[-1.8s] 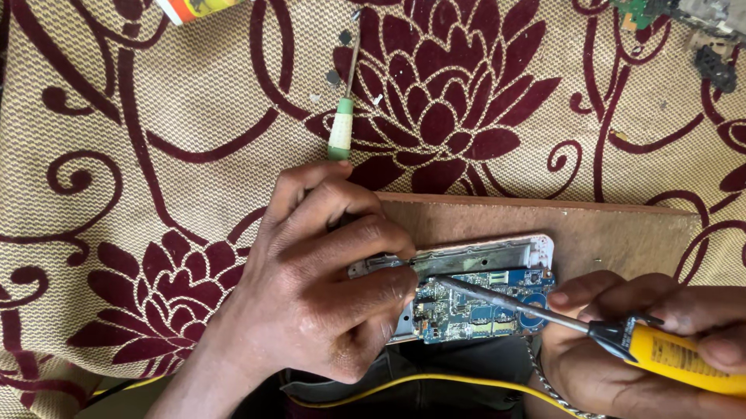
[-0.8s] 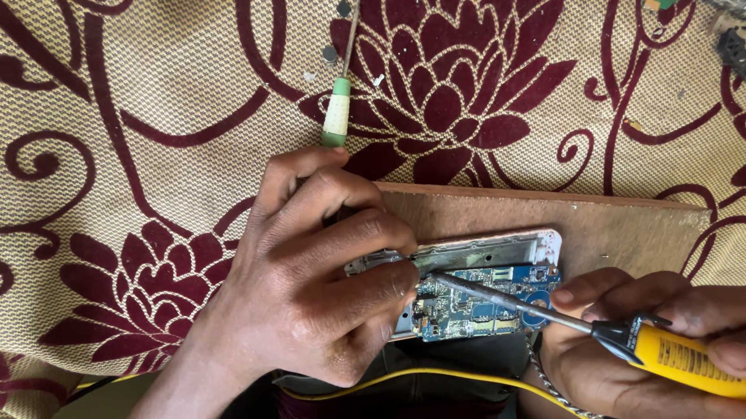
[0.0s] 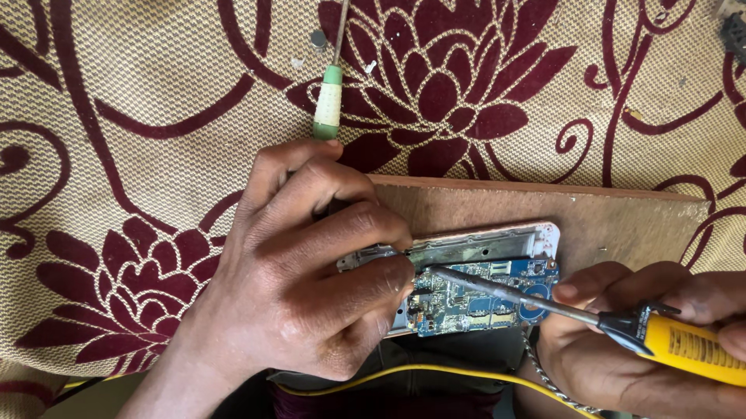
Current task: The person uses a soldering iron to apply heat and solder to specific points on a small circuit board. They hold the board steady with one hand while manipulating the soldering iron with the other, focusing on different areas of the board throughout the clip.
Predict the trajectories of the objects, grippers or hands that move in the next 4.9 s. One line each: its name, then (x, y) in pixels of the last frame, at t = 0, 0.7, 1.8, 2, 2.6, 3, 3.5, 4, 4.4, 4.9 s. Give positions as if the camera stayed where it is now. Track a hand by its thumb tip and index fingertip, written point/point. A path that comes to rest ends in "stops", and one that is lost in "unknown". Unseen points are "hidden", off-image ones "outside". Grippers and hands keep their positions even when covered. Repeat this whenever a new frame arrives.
yellow soldering iron: (660, 338) (666, 346) (678, 349) (673, 349) (671, 348) (680, 354) outside outside outside outside
opened phone with blue circuit board: (452, 282) (450, 283) (448, 278) (446, 278) (446, 282) (446, 286) (458, 298) stops
left hand: (399, 286)/(398, 286) (401, 293)/(407, 285) (402, 286)/(400, 279) (400, 290)/(400, 279) (404, 282)/(395, 282) (403, 281)/(401, 288) (415, 288)/(406, 293) (397, 287)/(402, 297) (398, 293)/(397, 302) (386, 299)/(391, 302)
right hand: (725, 414)/(699, 314) (726, 418)/(706, 327) outside/(682, 313) outside/(694, 309) (732, 411)/(700, 322) outside/(718, 330) outside (700, 409)/outside (698, 400)/outside (706, 385)/(742, 317)

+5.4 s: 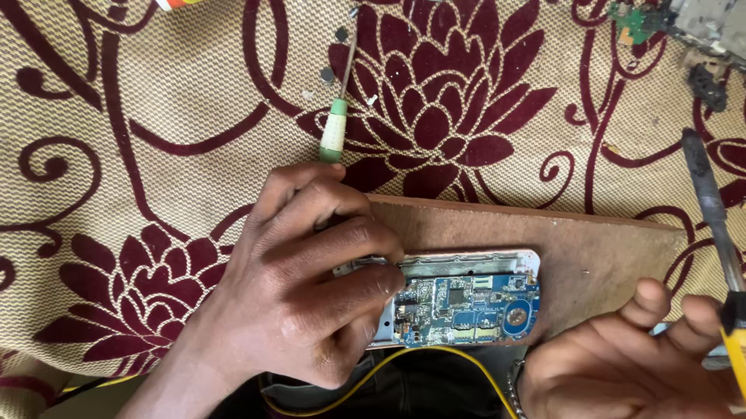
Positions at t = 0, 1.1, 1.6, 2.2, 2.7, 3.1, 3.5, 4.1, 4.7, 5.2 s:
yellow soldering iron: (739, 340) (720, 353) (719, 349) (699, 335) (691, 337) (685, 336) (685, 336) (681, 340) (689, 350) (642, 345)
opened phone with blue circuit board: (437, 299) (430, 295) (432, 298) (431, 299) (427, 299) (428, 301) (429, 301) (430, 298) (422, 299) (418, 291)
left hand: (378, 289)/(398, 286) (380, 285)/(387, 277) (384, 277)/(391, 280) (386, 280)/(396, 279) (391, 282)/(393, 293) (377, 299)/(401, 286) (390, 282)/(399, 290) (382, 280)/(407, 278) (387, 272)/(403, 271) (374, 280)/(395, 267)
right hand: (685, 414)/(735, 376) outside/(703, 353) (712, 415)/(706, 345) (712, 412)/(704, 342) (718, 410)/(709, 344) (720, 410)/(711, 343) (721, 407)/(712, 340) (721, 403)/(714, 340) (671, 386)/(688, 341) (665, 365)/(673, 330)

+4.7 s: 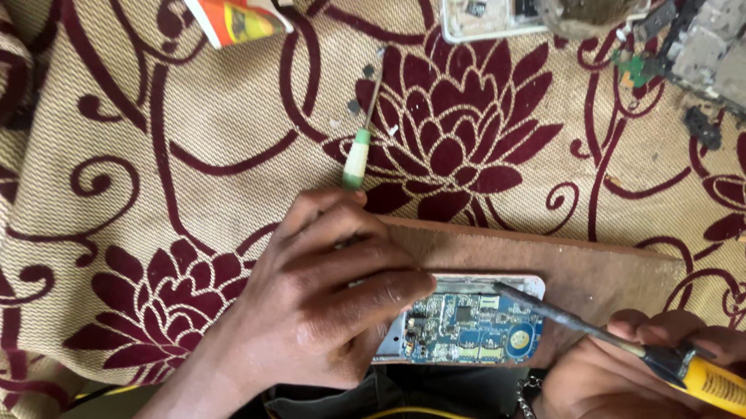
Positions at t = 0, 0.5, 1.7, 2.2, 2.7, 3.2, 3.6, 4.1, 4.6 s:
yellow soldering iron: (702, 377) (654, 371) (620, 336) (628, 336) (648, 345) (650, 350) (647, 345) (655, 345) (689, 380)
opened phone with blue circuit board: (445, 318) (441, 310) (442, 324) (460, 346) (474, 355) (485, 372) (484, 365) (475, 352) (470, 340)
left hand: (410, 290)/(428, 290) (397, 298)/(420, 286) (389, 304)/(420, 301) (403, 322)/(427, 320) (419, 333)/(448, 331) (433, 345)/(461, 344) (427, 336)/(456, 338) (425, 323)/(442, 321) (406, 293)/(445, 317)
right hand: (685, 413)/(700, 368) (678, 391)/(684, 357) (728, 375)/(659, 332) (742, 380)/(672, 345) outside/(708, 349) outside/(713, 358) outside/(702, 358) outside/(706, 355) outside

